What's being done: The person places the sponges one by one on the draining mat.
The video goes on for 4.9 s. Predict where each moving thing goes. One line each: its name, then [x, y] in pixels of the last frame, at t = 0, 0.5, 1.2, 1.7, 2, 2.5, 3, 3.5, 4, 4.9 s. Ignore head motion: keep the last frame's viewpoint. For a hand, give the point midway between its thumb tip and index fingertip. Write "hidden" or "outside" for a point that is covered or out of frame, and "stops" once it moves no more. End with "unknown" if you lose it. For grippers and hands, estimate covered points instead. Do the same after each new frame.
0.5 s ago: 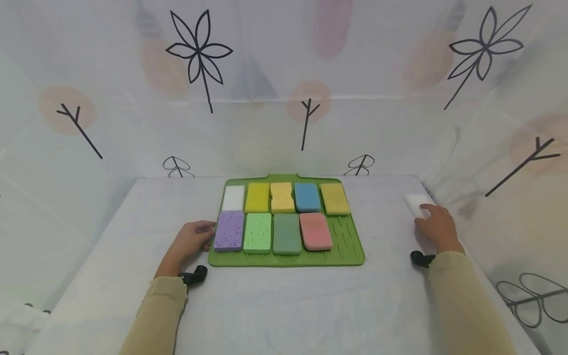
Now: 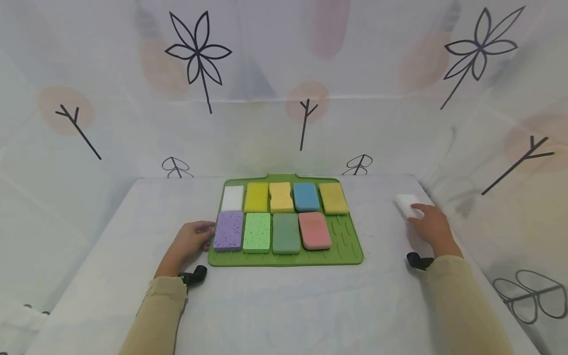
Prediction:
white rectangular sponge: [412, 208] [402, 209] [385, 214] [375, 216] [370, 218] [360, 221] [355, 223] [351, 229] [348, 226] [340, 232]
right hand: [423, 213] [413, 215] [396, 219] [387, 221] [382, 223] [374, 227] [367, 230] [362, 236] [357, 232] [349, 242]

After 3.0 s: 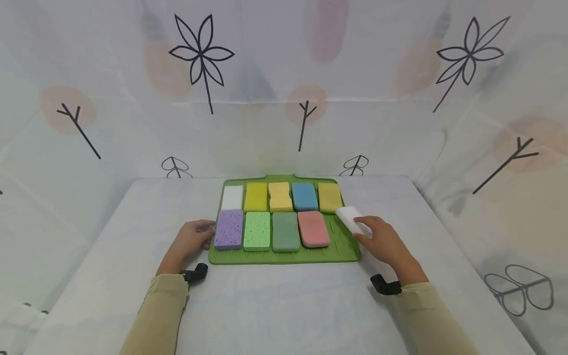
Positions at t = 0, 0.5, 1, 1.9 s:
white rectangular sponge: [353, 221] [349, 226] [346, 223] [339, 230]
right hand: [364, 228] [360, 233] [355, 230] [347, 239]

